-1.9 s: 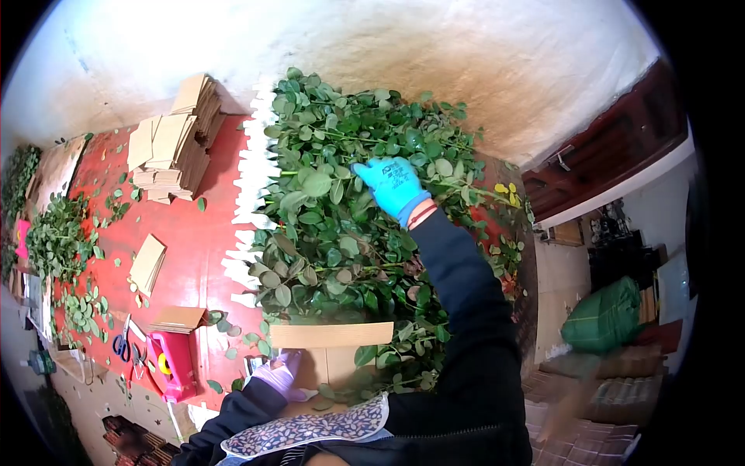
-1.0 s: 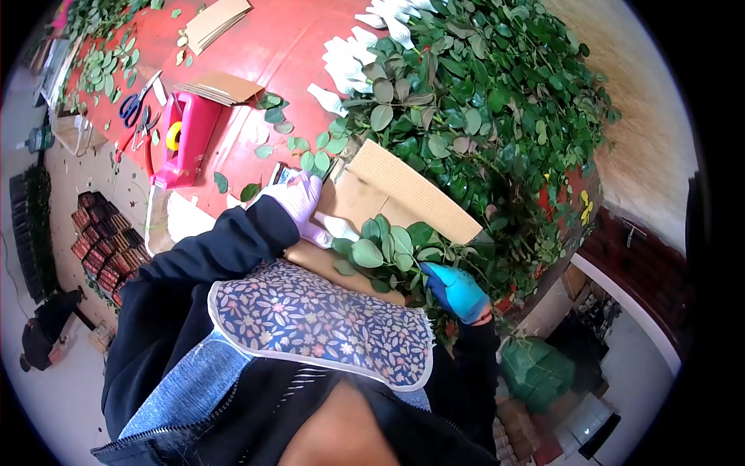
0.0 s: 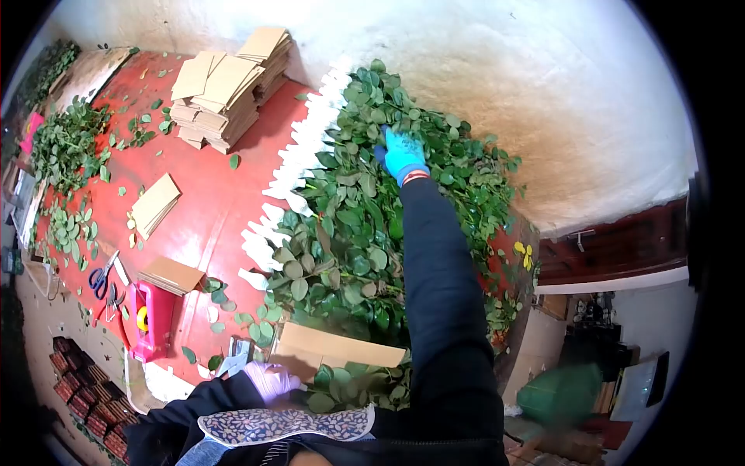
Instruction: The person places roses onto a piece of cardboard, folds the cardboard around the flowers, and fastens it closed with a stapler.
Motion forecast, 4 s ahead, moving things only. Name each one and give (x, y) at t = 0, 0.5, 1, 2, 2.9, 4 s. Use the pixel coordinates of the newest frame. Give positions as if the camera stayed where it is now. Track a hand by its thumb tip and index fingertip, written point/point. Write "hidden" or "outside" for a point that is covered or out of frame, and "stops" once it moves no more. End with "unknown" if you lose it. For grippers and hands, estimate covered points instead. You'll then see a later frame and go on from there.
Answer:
leafy long-stemmed rose: (390, 130) (381, 131) (403, 131) (412, 178) hidden hidden
small bunch of roses: hidden hidden hidden (397, 216) (542, 193) (387, 372)
rose with white net sleeve: hidden hidden hidden hidden (550, 154) (408, 366)
left hand: (290, 398)/(293, 388) (288, 393)/(293, 385) (289, 396)/(294, 385) (288, 393)/(288, 384) (279, 392)/(291, 381) (280, 386)/(295, 379)
right hand: (379, 147)/(386, 131) (378, 141)/(384, 135) (397, 136)/(399, 124) (395, 225)/(390, 203) (539, 216)/(541, 205) (396, 388)/(390, 367)

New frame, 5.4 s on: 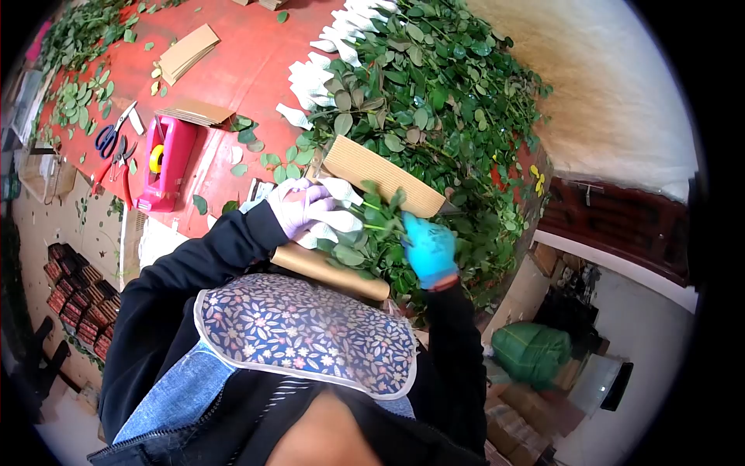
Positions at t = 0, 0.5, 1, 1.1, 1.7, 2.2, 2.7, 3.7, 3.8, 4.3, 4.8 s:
small bunch of roses: (398, 224) (398, 222) (398, 222) (398, 222) (392, 225) (385, 230) (380, 230) (372, 227) stops
rose with white net sleeve: (405, 233) (467, 263) (521, 88) (445, 73) (435, 87) (435, 87) (435, 87) (435, 87) hidden hidden hidden
white net bud sleeve: hidden hidden hidden hidden (342, 200) (337, 203) (310, 199) hidden hidden hidden hidden
white net bud sleeve: hidden hidden hidden hidden hidden hidden hidden (259, 165) (244, 190) hidden hidden
left hand: (318, 220)/(340, 206) (321, 213)/(341, 202) (320, 216)/(342, 201) (320, 215)/(344, 199) (318, 215)/(335, 203) (323, 215)/(322, 189) (289, 190)/(284, 193) (258, 130)/(265, 137) (248, 144)/(250, 147) (261, 159)/(263, 164) (299, 216)/(293, 215)
right hand: (405, 238)/(405, 213) (450, 253)/(445, 225) (525, 131)/(542, 113) (460, 158)/(466, 127) (365, 218)/(367, 207) (363, 222)/(366, 212) (364, 218)/(367, 206) (355, 216)/(357, 199) (356, 216)/(358, 197) (359, 231)/(359, 218) (354, 246)/(356, 239)

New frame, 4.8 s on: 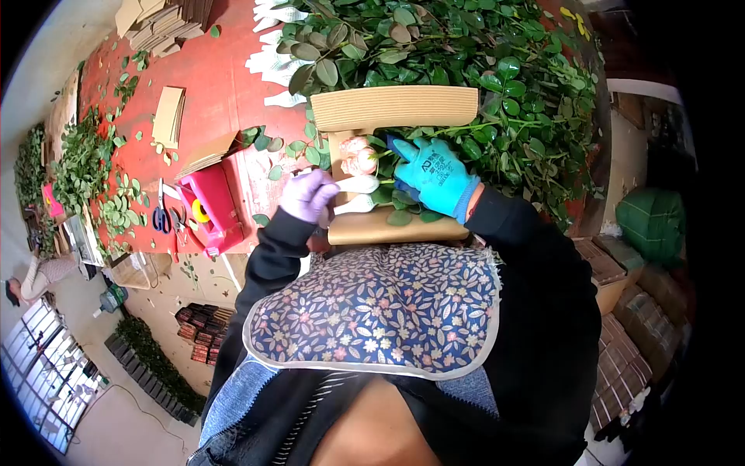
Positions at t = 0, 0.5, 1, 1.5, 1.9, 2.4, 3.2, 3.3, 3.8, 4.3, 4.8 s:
white net bud sleeve: (357, 184) (322, 236) hidden hidden hidden hidden hidden hidden hidden hidden hidden
white net bud sleeve: (355, 205) (358, 205) (308, 203) hidden hidden hidden hidden hidden hidden hidden hidden
left hand: (338, 188)/(332, 190) (346, 213)/(340, 204) (295, 215)/(286, 214) (299, 195)/(305, 174) (330, 176)/(339, 155) (334, 183)/(340, 158) (335, 205)/(349, 197) (340, 212)/(360, 203) (347, 213)/(361, 210) (354, 202)/(360, 189) (356, 193)/(362, 179)
right hand: (412, 187)/(411, 179) (421, 200)/(414, 191) (391, 208)/(397, 202) (390, 205)/(392, 198) (387, 209)/(396, 200) (391, 213)/(397, 200) (401, 203)/(403, 200) (400, 202)/(403, 198) (381, 192)/(391, 185) (381, 183)/(382, 172) (388, 179)/(390, 176)

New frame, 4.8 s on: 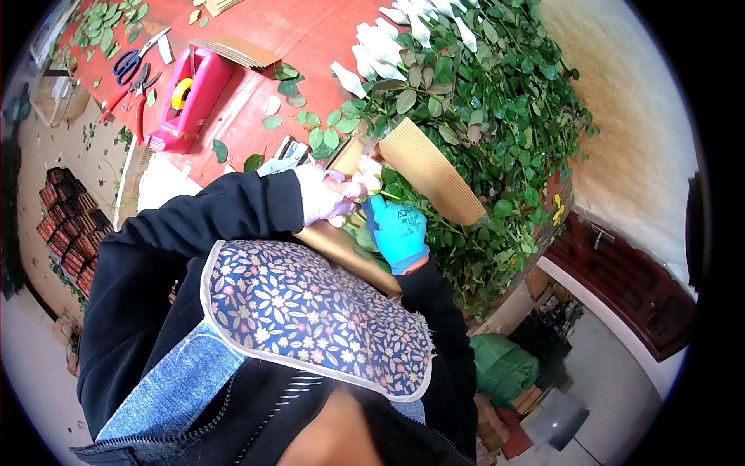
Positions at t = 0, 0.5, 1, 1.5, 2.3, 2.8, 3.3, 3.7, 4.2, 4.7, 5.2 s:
corrugated cardboard wrapper: (390, 207) (390, 207) (390, 207) (390, 207) (390, 207) (390, 207) (390, 207) (390, 207) (390, 207) (390, 207) (356, 195)
small bunch of roses: (413, 211) (416, 211) (418, 213) (421, 214) (419, 224) (423, 215) (420, 220) (418, 214) (420, 209) (433, 201) (433, 201)
left hand: (353, 207)/(364, 200) (346, 211)/(363, 199) (335, 206)/(356, 207) (330, 187)/(344, 180) (343, 199)/(362, 194) (345, 196)/(360, 191) (363, 194)/(384, 185) (331, 169)/(363, 169) (357, 200)/(386, 179) (364, 186)/(387, 170) (349, 154)/(371, 143)
right hand: (371, 213)/(375, 211) (385, 205)/(394, 200) (377, 231)/(371, 221) (382, 192)/(389, 187) (385, 233)/(383, 215) (399, 198)/(402, 175) (396, 187)/(397, 166) (395, 187)/(395, 166) (397, 187)/(400, 164) (421, 205)/(428, 181) (384, 271)/(391, 249)

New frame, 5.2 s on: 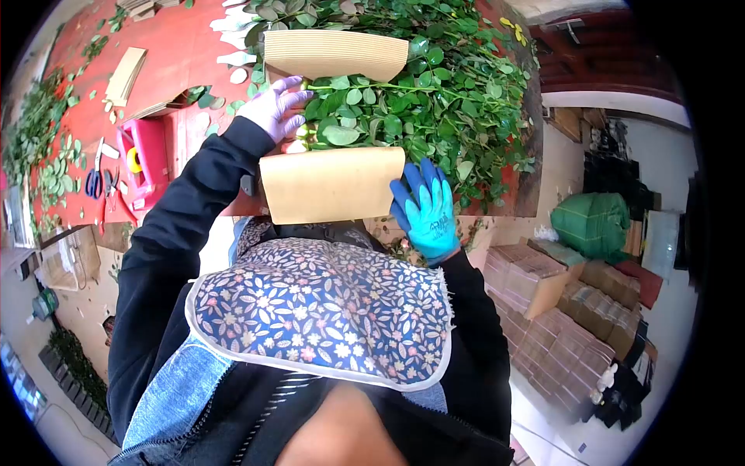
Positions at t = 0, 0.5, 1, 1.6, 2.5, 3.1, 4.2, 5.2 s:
corrugated cardboard wrapper: (333, 146) (333, 127) (364, 118) (351, 136) (359, 145) stops
small cardboard piece: (161, 103) (161, 103) (161, 103) (161, 103) (161, 103) (147, 122) (317, 133) (337, 148)
left hand: (296, 118)/(309, 93) (294, 107)/(302, 90) (326, 168)/(338, 136) (319, 186)/(333, 156) (213, 126)/(209, 105) (125, 146)/(122, 137) (326, 133)/(313, 131) (321, 171)/(323, 120)
right hand: (400, 205)/(391, 182) (425, 111)/(419, 102) (460, 92)/(464, 84) (353, 154)/(342, 124) (336, 137)/(323, 109) (343, 134)/(329, 108) (327, 184)/(316, 130) (416, 41)/(410, 10)

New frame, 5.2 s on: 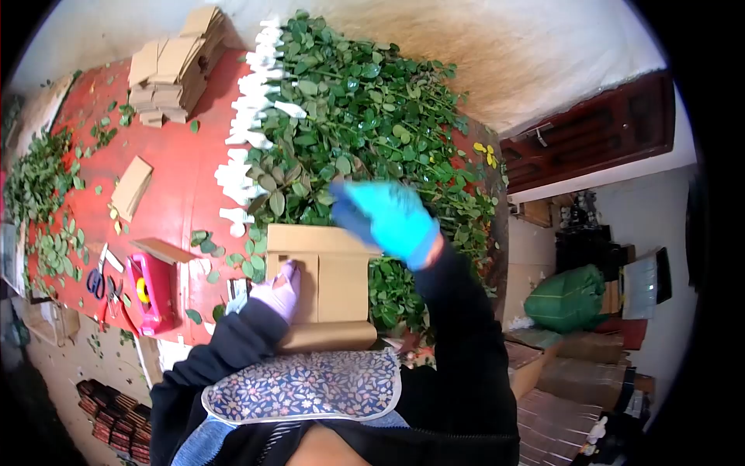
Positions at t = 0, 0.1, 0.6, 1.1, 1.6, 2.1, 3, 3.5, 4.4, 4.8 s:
leafy long-stemmed rose: hidden hidden (336, 70) (346, 122) (368, 321) (358, 317) stops
leafy long-stemmed rose: hidden hidden hidden hidden hidden hidden (343, 86) (333, 138) (381, 297) (365, 303)
left hand: (293, 307)/(293, 269) (286, 311)/(284, 274) (288, 312)/(290, 275) (287, 313)/(298, 275) (283, 302)/(298, 275) (292, 325)/(300, 273) (293, 321)/(298, 279) (295, 318)/(302, 276) (289, 317)/(294, 265) (287, 318)/(300, 274)
right hand: (343, 215)/(340, 194) (346, 154)/(346, 134) (337, 74)/(332, 65) (396, 140)/(388, 118) (399, 317)/(390, 313) (400, 313)/(393, 297) (344, 85)/(349, 80) (354, 145)/(348, 138) (415, 296)/(403, 290) (397, 310)/(395, 306)

